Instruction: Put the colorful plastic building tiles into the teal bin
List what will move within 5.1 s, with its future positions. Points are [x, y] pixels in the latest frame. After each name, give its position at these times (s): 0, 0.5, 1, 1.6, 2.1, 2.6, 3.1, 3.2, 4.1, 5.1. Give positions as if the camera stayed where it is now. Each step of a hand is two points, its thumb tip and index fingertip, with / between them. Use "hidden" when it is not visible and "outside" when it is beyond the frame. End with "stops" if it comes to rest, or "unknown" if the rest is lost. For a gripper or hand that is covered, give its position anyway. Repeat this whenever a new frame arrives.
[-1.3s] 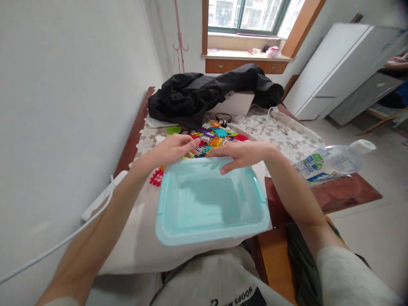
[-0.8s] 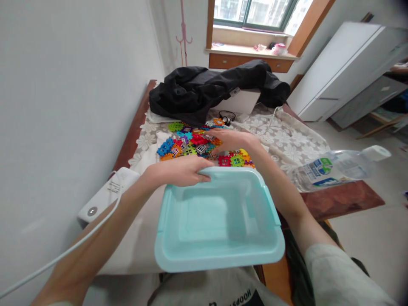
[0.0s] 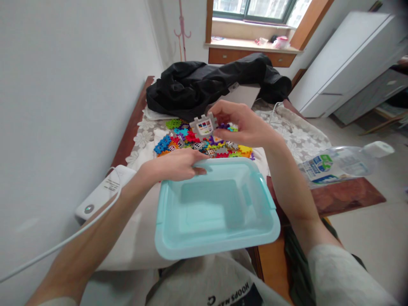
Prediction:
gray and purple window tiles: [204, 127] [202, 208] stops
bunch of orange and lime tiles: hidden hidden [209, 133] [214, 131] [217, 154] [200, 187] [215, 212] stops
right hand: [213, 136]/[205, 127] [207, 141]/[202, 133] [211, 140]/[209, 135] [213, 136]/[217, 132] [219, 161]/[220, 150] [204, 193]/[200, 186] [199, 136]/[201, 138] [206, 138]/[203, 124] [211, 145]/[209, 140] [216, 141]/[210, 142]

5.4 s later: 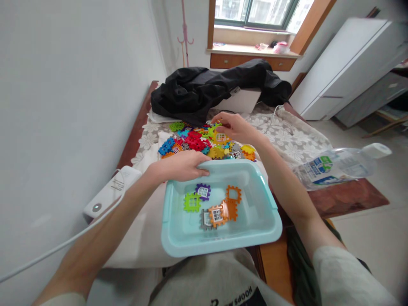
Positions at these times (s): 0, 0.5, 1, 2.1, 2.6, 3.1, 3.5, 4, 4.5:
lime and yellow window tiles: [218, 135] [239, 218] stops
solid yellow tile with lime tile: hidden hidden [212, 147] [222, 138] [221, 158] [211, 194] stops
blue and yellow tiles: hidden hidden hidden hidden hidden hidden hidden [215, 136] [220, 210]
left hand: [208, 175]/[204, 176] [208, 175]/[205, 176] [209, 175]/[205, 176] [212, 178]/[215, 179] [213, 177]/[213, 178] [211, 179]/[205, 178] [214, 180]/[207, 182] stops
right hand: [215, 129]/[210, 126] [211, 149]/[204, 139] [217, 149]/[207, 146] [227, 133]/[216, 134] [222, 149]/[210, 143] [207, 188]/[206, 190] [213, 152]/[206, 140] [217, 140]/[211, 134] [223, 143]/[212, 134]

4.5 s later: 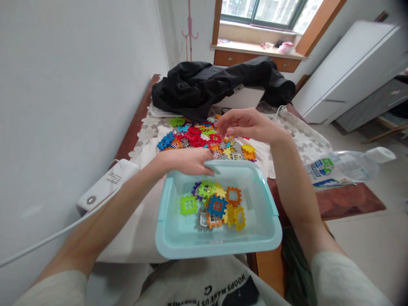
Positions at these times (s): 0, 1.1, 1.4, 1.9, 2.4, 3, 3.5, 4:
lime and orange window tiles: hidden hidden [216, 140] [220, 133] [216, 186] [215, 199] stops
purple and gray window tiles: hidden hidden hidden hidden hidden [219, 147] [219, 136] [214, 183]
right hand: [225, 138]/[214, 129] [220, 147]/[214, 145] [215, 152]/[208, 139] [224, 132]/[216, 131] [224, 149]/[214, 143] [220, 142]/[216, 143] [222, 132]/[222, 133] [229, 146]/[222, 140]

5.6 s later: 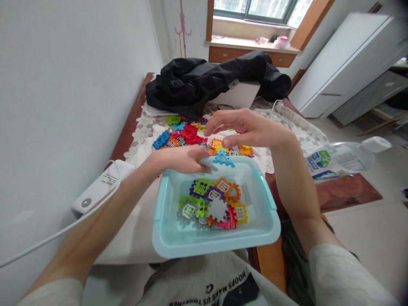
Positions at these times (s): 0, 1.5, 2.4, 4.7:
gray and light blue tiles: [219, 204] [206, 220] stops
bunch of red tiles: [190, 134] [200, 141] [216, 119] [200, 193]
solid yellow and gray tiles: hidden hidden [227, 147] [216, 187]
right hand: [219, 149]/[209, 140] [203, 151]/[194, 143] [214, 115]/[216, 109] [223, 155]/[206, 140]

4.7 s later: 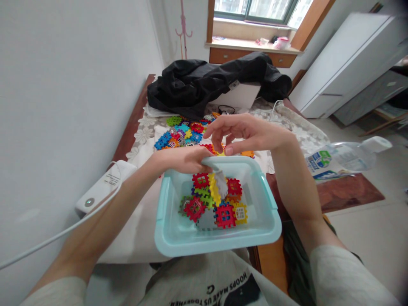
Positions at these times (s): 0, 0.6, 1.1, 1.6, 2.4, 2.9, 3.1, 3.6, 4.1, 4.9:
solid yellow and gray tiles: [217, 186] [203, 218] stops
bunch of orange, yellow and red tiles: hidden [217, 146] [217, 148] [219, 146] [223, 141] [225, 152] [207, 191] [205, 194] stops
right hand: [224, 155]/[208, 140] [218, 158]/[214, 144] [217, 158]/[215, 146] unknown

